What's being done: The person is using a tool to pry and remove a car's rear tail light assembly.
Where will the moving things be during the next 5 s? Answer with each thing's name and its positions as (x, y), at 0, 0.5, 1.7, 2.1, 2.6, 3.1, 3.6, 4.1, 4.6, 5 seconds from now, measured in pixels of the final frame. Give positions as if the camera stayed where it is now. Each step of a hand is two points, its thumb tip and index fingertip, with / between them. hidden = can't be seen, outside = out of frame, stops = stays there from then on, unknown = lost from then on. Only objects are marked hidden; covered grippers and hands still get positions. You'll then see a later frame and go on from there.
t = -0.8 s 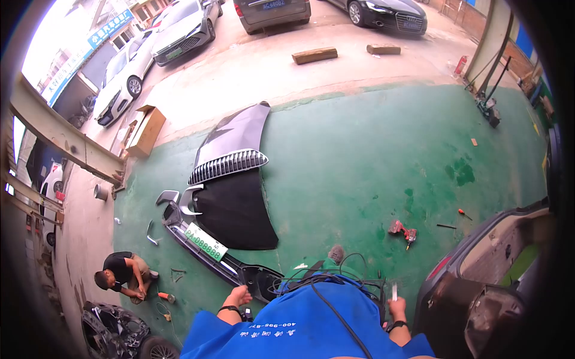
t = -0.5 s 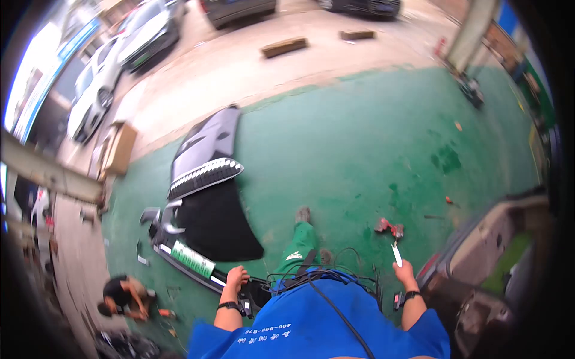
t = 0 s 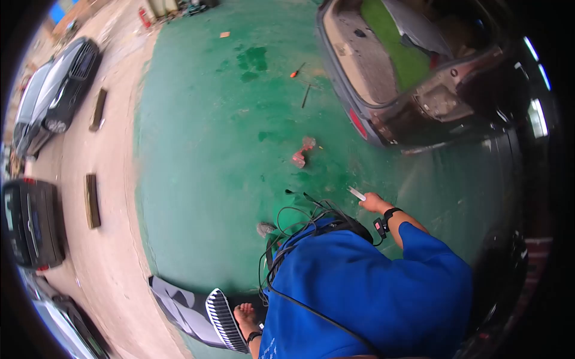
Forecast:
flat metal pry tool: (358, 194) (355, 190) (271, 142) (280, 82) (286, 30) (277, 40) outside outside stops
left hand: (237, 307)/(242, 306) (169, 222)/(178, 224) (163, 71)/(164, 70) (163, 52)/(163, 51) (172, 34)/(172, 34) outside outside outside outside outside
right hand: (359, 204)/(364, 202) (354, 199)/(356, 202) (262, 147)/(261, 152) (274, 84)/(275, 90) (282, 31)/(285, 34) (267, 39)/(266, 45) outside outside stops

